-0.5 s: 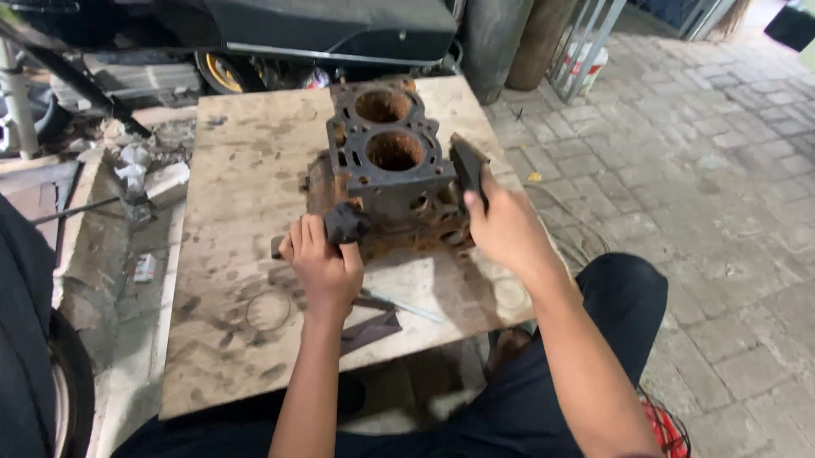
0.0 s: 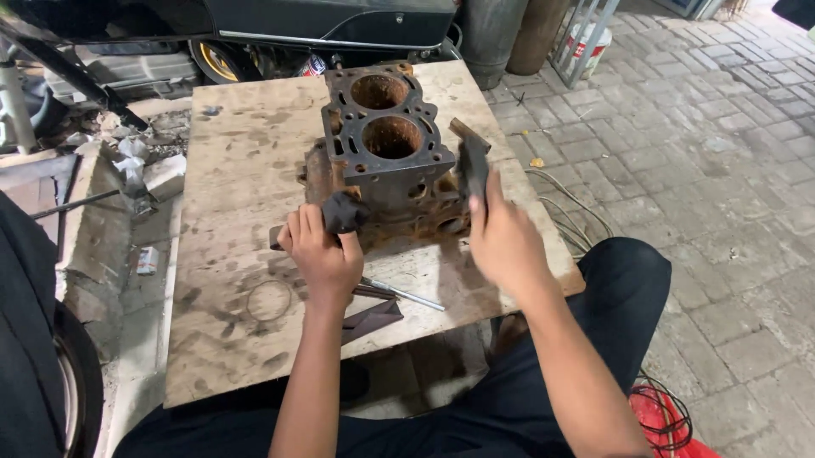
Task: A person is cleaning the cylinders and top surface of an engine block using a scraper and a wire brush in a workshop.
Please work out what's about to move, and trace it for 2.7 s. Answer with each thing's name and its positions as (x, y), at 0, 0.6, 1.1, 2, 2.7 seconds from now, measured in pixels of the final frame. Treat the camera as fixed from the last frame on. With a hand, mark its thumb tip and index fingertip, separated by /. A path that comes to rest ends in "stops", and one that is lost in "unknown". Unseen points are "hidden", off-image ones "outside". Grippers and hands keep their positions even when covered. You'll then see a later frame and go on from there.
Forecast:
dark-handled wire brush: (474, 173) (493, 212) (506, 214) (507, 190) (462, 220)
right hand: (476, 205)/(492, 179) (505, 246)/(519, 214) (517, 234)/(523, 206) (514, 222)/(516, 194) (470, 237)/(483, 212)

